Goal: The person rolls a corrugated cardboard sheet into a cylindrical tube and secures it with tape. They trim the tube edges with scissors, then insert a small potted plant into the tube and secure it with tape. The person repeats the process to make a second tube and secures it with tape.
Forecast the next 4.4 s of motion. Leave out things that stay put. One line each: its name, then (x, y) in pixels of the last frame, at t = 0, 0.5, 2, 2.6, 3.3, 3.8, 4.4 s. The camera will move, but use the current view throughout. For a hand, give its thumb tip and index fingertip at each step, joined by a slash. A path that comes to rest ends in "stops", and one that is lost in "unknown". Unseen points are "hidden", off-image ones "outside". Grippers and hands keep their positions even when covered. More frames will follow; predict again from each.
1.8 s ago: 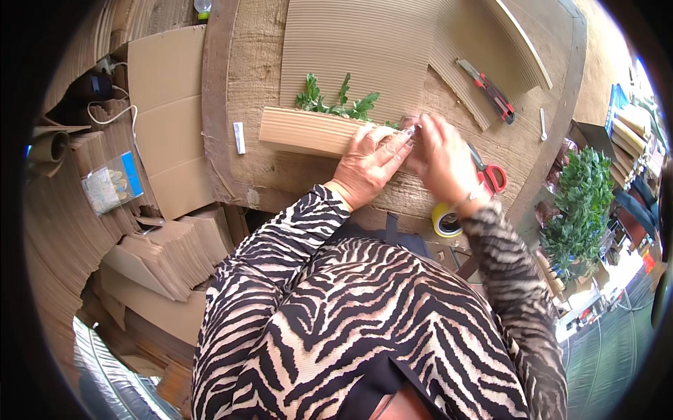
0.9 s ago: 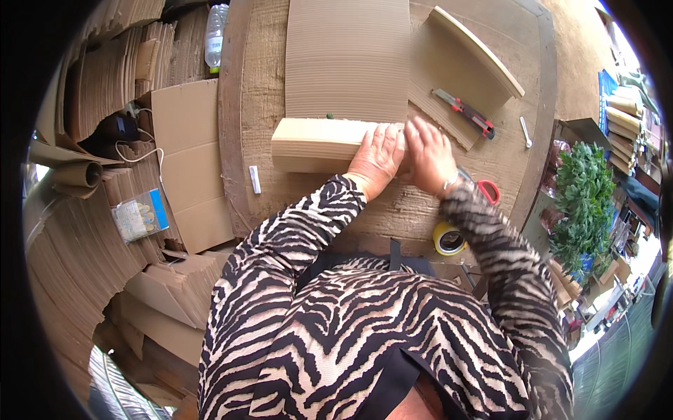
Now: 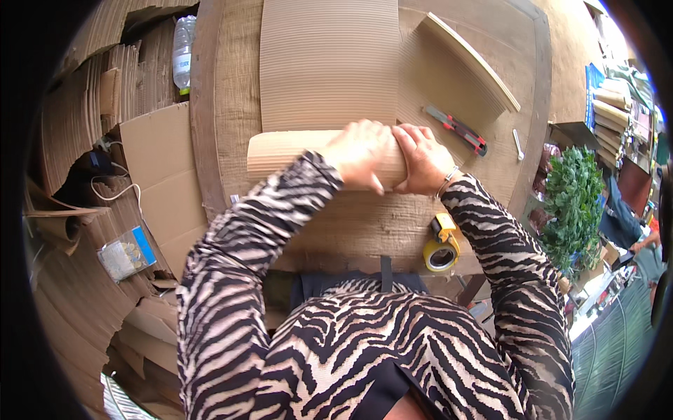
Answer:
long corrugated cardboard wrapping sheet: (324, 150) (319, 128) (333, 214) (322, 196) (328, 192) (322, 171) (320, 150)
leafy plant in a plastic-wrapped pot: (378, 156) (412, 165) hidden hidden hidden (409, 189) hidden
left hand: (379, 183)/(379, 133) (380, 167)/(377, 120) (383, 227)/(374, 187) (376, 223)/(376, 178) (375, 213)/(371, 171) (370, 200)/(378, 146) (371, 178)/(376, 133)
right hand: (398, 185)/(396, 129) (396, 167)/(398, 113) (393, 236)/(392, 185) (393, 225)/(390, 172) (397, 207)/(390, 169) (399, 198)/(390, 148) (400, 178)/(392, 130)

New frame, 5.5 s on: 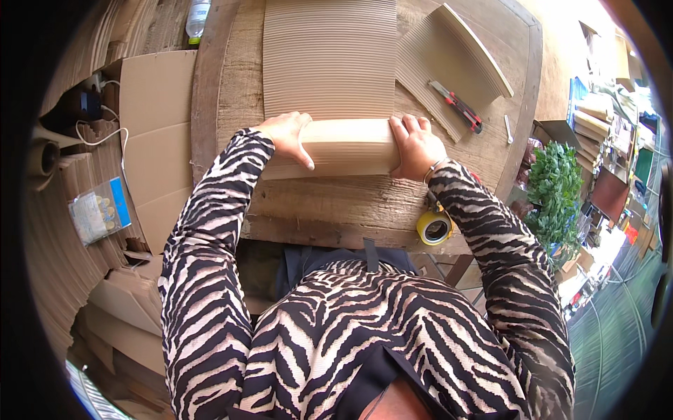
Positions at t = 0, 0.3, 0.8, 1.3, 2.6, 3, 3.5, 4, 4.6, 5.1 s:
long corrugated cardboard wrapping sheet: (332, 146) (322, 137) (323, 130) (325, 108) (312, 140) (343, 139) (351, 136) (343, 136) stops
leafy plant in a plastic-wrapped pot: hidden (416, 154) (418, 140) (420, 126) (411, 166) hidden hidden hidden hidden hidden
left hand: (308, 168)/(307, 122) (357, 166)/(360, 111) (369, 153)/(370, 110) (375, 136)/(381, 86) (379, 161)/(375, 135) (406, 139)/(403, 130) (393, 135)/(386, 124) (364, 143)/(358, 123) (350, 163)/(335, 124) (371, 134)/(364, 109)
right hand: (397, 171)/(393, 119) (401, 163)/(392, 113) (400, 160)/(393, 107) (405, 132)/(387, 88) (397, 172)/(389, 120) (397, 179)/(399, 123) (405, 180)/(407, 131) (407, 177)/(403, 124) (408, 172)/(393, 114) (414, 159)/(386, 108)

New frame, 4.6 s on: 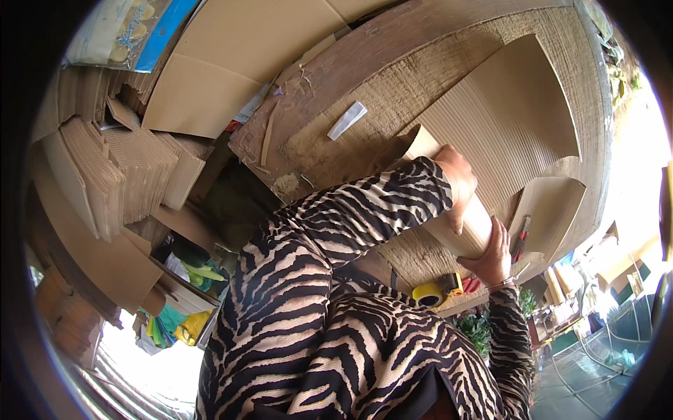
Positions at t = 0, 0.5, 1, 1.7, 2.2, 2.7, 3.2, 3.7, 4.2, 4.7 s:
long corrugated cardboard wrapping sheet: (447, 193) (443, 184) (426, 191) (433, 202) (440, 203) (444, 191) (417, 174) (441, 189) (432, 192) (404, 200)
left hand: (449, 232)/(459, 182) (476, 221)/(487, 197) (435, 225)/(473, 208) (446, 241)/(451, 200) (448, 238)/(448, 203) (452, 240)/(480, 195) (447, 238)/(463, 211) (480, 227)/(478, 221) (467, 241)/(470, 223) (413, 228)/(452, 212)
right hand: (461, 259)/(494, 216) (477, 259)/(491, 204) (447, 252)/(484, 229) (455, 252)/(467, 240) (458, 252)/(470, 237) (465, 247)/(495, 214) (454, 253)/(471, 208) (445, 266)/(481, 231) (438, 262)/(479, 227) (417, 246)/(461, 226)

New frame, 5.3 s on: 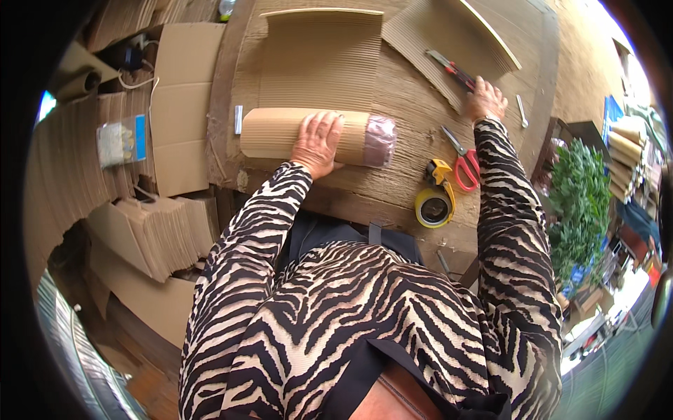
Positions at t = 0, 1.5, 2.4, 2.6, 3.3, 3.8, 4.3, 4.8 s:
long corrugated cardboard wrapping sheet: (303, 134) (302, 137) (308, 139) (306, 139) (300, 139) (308, 152) (298, 166) (301, 170)
leafy plant in a plastic-wrapped pot: (380, 141) (382, 149) (385, 148) (385, 146) (387, 149) (389, 151) (381, 168) (374, 175)
rectangular corrugated cardboard offcut: hidden (315, 64) (323, 59) (303, 33) (349, 28) stops
red and black utility knife: (453, 70) (352, 115) (453, 114) stops
left hand: (341, 161)/(340, 116) (349, 156)/(351, 128) (348, 161)/(346, 128) (342, 154)/(345, 127) (346, 140)/(346, 124) (367, 134)/(366, 132) (356, 156)/(358, 152) (343, 187)/(353, 164)
right hand: (468, 95)/(479, 79) (385, 119)/(353, 112) (352, 73)/(362, 76) (353, 39)/(360, 39) (362, 173)/(360, 123) (362, 182)/(358, 147) (358, 192)/(351, 175) (384, 203)/(382, 179)

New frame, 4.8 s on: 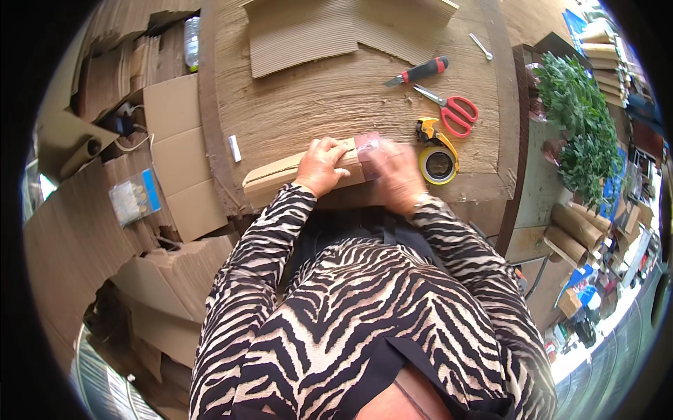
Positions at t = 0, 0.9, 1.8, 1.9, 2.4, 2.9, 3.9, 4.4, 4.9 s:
long corrugated cardboard wrapping sheet: (301, 171) (305, 178) (311, 174) (308, 173) (304, 169) (302, 178) (304, 174) (302, 171) (315, 172)
yellow tape dispenser: (436, 153) (378, 161) (370, 157) (369, 155) (375, 181) (362, 158) (370, 198) (361, 198) (374, 214)
left hand: (345, 175)/(346, 150) (355, 180)/(358, 157) (359, 175)/(363, 159) (357, 175)/(362, 160) (354, 176)/(354, 154) (356, 185)/(355, 162) (357, 183)/(358, 154) (354, 177)/(355, 135) (349, 177)/(355, 136)
right hand: (387, 176)/(376, 152) (386, 159)/(387, 131) (362, 152)/(374, 132) (360, 149)/(374, 129) (380, 191)/(402, 151) (365, 160)/(378, 126) (374, 222)/(386, 184) (364, 225)/(375, 190) (376, 237)/(382, 208)

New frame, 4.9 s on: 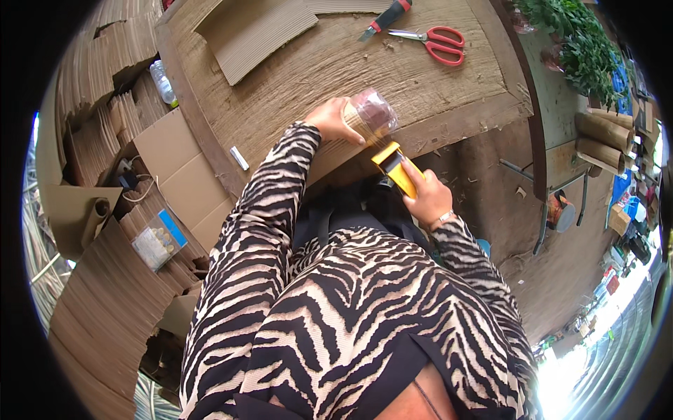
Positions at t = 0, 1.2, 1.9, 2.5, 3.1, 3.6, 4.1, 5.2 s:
long corrugated cardboard wrapping sheet: (324, 151) (253, 92) (258, 85) (264, 161) (259, 152) (232, 153) (232, 147) (294, 149)
leafy plant in a plastic-wrapped pot: (374, 111) (316, 33) (311, 30) (283, 86) (275, 88) (242, 83) (237, 81) (320, 81)
yellow tape dispenser: (399, 171) (309, 55) (334, 71) (295, 107) (331, 110) (255, 102) (273, 93) (388, 116)
left hand: (359, 142)/(351, 103) (303, 77)/(283, 40) (298, 64)/(285, 42) (299, 127)/(258, 107) (287, 121)/(246, 106) (257, 112)/(221, 102) (252, 112)/(224, 105) (332, 115)/(286, 95)
right hand: (409, 195)/(404, 162) (323, 82)/(316, 44) (350, 87)/(342, 63) (327, 118)/(298, 100) (360, 120)/(331, 107) (286, 109)/(255, 94) (296, 98)/(275, 88) (415, 135)/(386, 110)

